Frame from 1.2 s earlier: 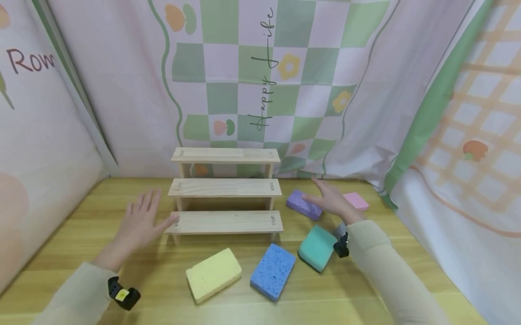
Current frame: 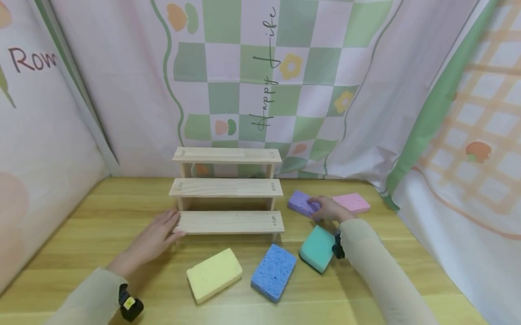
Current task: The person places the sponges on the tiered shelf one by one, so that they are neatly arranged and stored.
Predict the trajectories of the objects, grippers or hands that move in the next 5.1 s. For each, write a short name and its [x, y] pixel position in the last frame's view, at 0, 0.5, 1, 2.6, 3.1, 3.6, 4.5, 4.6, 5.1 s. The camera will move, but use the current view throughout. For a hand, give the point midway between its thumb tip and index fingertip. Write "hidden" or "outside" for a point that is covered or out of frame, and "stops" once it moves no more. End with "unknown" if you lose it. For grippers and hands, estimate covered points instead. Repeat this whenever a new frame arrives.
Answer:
purple sponge: [305, 205] [305, 206] [306, 206] [310, 153] [289, 145] [262, 140] [227, 135] [223, 135] [211, 143]
right hand: [320, 209] [321, 210] [322, 209] [328, 158] [306, 149] [281, 144] [247, 140] [244, 141] [232, 149]

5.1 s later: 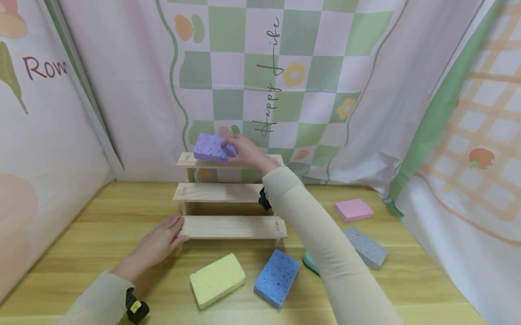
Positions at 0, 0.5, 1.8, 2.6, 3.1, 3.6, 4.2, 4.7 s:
right hand: [235, 154] [233, 159] [232, 158] [245, 154] [258, 160] [278, 169] [308, 170] [337, 170]

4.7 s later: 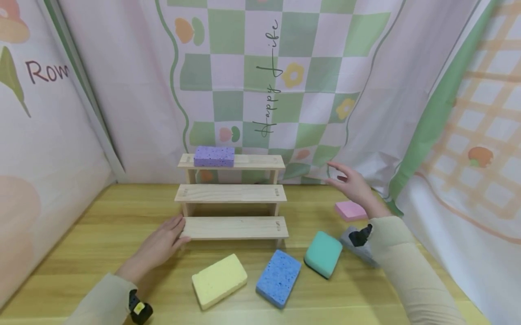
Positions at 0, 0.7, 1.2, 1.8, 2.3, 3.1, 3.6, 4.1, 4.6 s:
right hand: [337, 170] [362, 176] [368, 187] [367, 201] [366, 205] [368, 212] stops

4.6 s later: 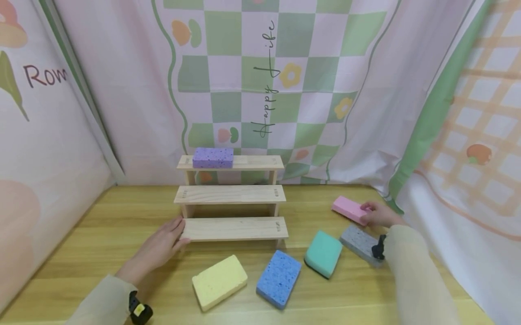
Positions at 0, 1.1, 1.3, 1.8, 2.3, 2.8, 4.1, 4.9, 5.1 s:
pink sponge: [351, 210] [340, 176] [336, 171] [320, 163] [300, 159] [281, 157] [259, 159] stops
right hand: [370, 215] [359, 180] [357, 175] [342, 167] [321, 162] [302, 159] [278, 161] stops

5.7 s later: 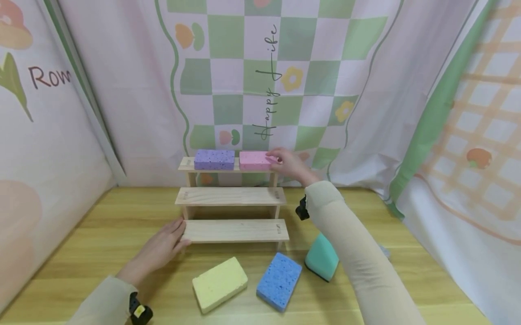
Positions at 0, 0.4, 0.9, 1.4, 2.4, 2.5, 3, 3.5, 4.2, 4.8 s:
right hand: [278, 160] [283, 156] [298, 163] [312, 183] [332, 230] [332, 234] [333, 249] [333, 255] [336, 253] [337, 246]

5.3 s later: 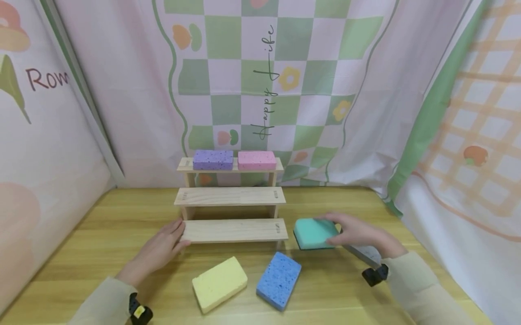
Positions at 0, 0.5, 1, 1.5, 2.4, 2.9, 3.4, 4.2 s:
teal scouring sponge: [317, 233] [294, 220] [270, 212] [250, 208] [220, 195] [215, 191] stops
right hand: [330, 230] [308, 216] [284, 209] [263, 204] [234, 193] [229, 188] stops

